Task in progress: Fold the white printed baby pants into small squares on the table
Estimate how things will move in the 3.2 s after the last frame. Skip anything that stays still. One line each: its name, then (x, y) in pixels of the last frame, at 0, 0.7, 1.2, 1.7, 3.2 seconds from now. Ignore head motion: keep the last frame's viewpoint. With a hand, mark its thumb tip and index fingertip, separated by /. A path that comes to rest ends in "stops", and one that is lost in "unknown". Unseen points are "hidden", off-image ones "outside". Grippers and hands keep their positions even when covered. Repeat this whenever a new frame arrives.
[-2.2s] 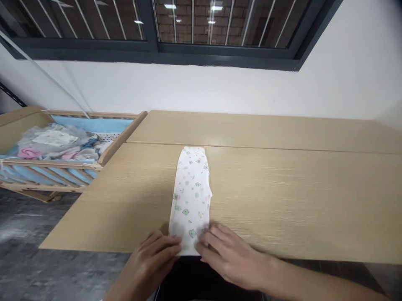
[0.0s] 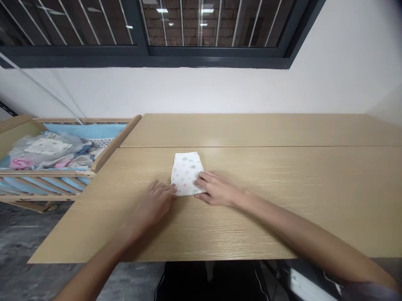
left hand: (171, 196)/(177, 193) (170, 163)/(172, 161) (195, 174)/(187, 157) (194, 181)/(184, 160) (212, 208)/(204, 197)
right hand: (195, 195)/(197, 187) (196, 155)/(197, 155) (188, 169)/(184, 159) (198, 175)/(196, 157) (193, 191)/(179, 185)

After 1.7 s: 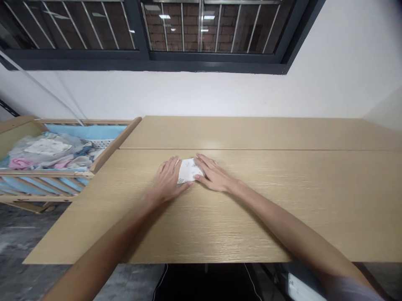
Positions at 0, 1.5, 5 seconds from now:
white printed baby pants: (188, 171) (191, 179) (137, 284)
left hand: (192, 183)/(182, 162) (209, 210)/(201, 199) (129, 267)/(128, 265)
right hand: (196, 177)/(194, 159) (190, 193)/(177, 187) (147, 265)/(144, 259)

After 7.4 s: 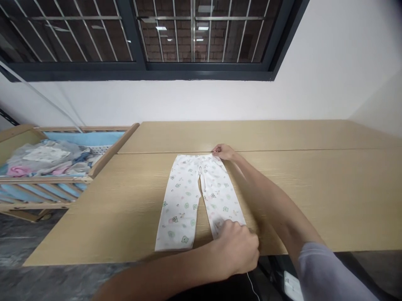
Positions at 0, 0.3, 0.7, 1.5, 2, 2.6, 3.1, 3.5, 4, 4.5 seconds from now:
white printed baby pants: (196, 192) (193, 194) (174, 205) (161, 200) (161, 200) (169, 197) (171, 193) (184, 179) (182, 175) (182, 175)
right hand: (214, 155)/(214, 152) (205, 147)/(205, 145) (179, 157)/(178, 155) (163, 239)/(152, 214) (175, 167)/(172, 157) (182, 247)/(174, 233) (197, 223)/(186, 218) (192, 161)/(192, 160) (173, 193)/(164, 184) (180, 174)/(173, 165)

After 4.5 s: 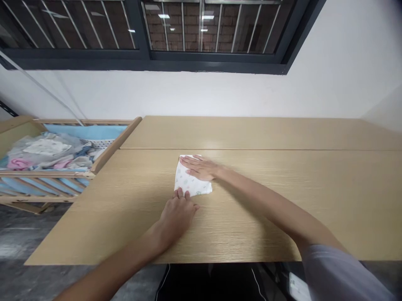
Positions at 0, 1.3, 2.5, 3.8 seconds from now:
white printed baby pants: (192, 179) (193, 167) (195, 161) (196, 184)
left hand: (196, 207)/(191, 197) (182, 161)/(181, 158) (184, 166)/(188, 160) (206, 211)/(199, 193)
right hand: (187, 172)/(179, 162) (202, 157)/(202, 153) (203, 165)/(198, 157) (198, 181)/(187, 171)

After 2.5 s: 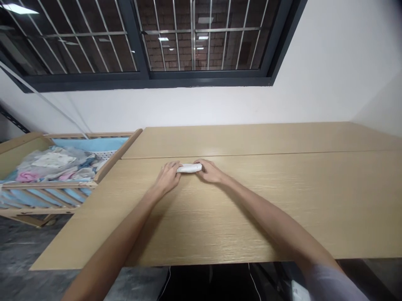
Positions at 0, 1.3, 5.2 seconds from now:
white printed baby pants: (190, 168) (190, 189) (177, 234)
left hand: (179, 173)/(183, 168) (200, 216)/(194, 198) (127, 192)/(119, 189)
right hand: (197, 171)/(193, 164) (192, 187)/(183, 178) (214, 204)/(207, 198)

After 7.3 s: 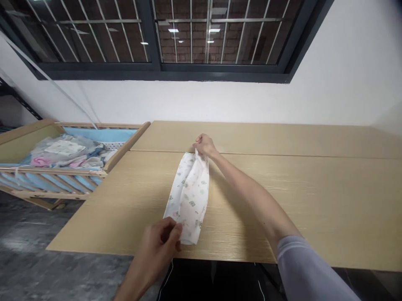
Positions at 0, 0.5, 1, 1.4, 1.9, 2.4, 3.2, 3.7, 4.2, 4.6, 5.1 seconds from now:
white printed baby pants: (190, 196) (185, 200) (186, 198) (186, 198) (188, 197) (191, 188) (192, 173) (192, 173) (194, 173) (204, 173) (201, 170)
left hand: (184, 222)/(179, 243) (164, 236)/(161, 230) (185, 258)/(183, 231) (185, 253)/(182, 232) (175, 252)/(179, 247) (181, 190)/(185, 185) (200, 205)/(190, 195) (197, 206)/(189, 193) (179, 195)/(182, 200) (185, 175)/(186, 177) (189, 165)/(186, 160)
right hand: (196, 147)/(197, 142) (176, 156)/(177, 152) (175, 192)/(169, 179) (184, 164)/(181, 154) (198, 264)/(189, 245) (204, 187)/(198, 184) (182, 185)/(173, 176) (188, 169)/(182, 160) (207, 196)/(202, 188) (214, 174)/(210, 178) (208, 161)/(208, 156)

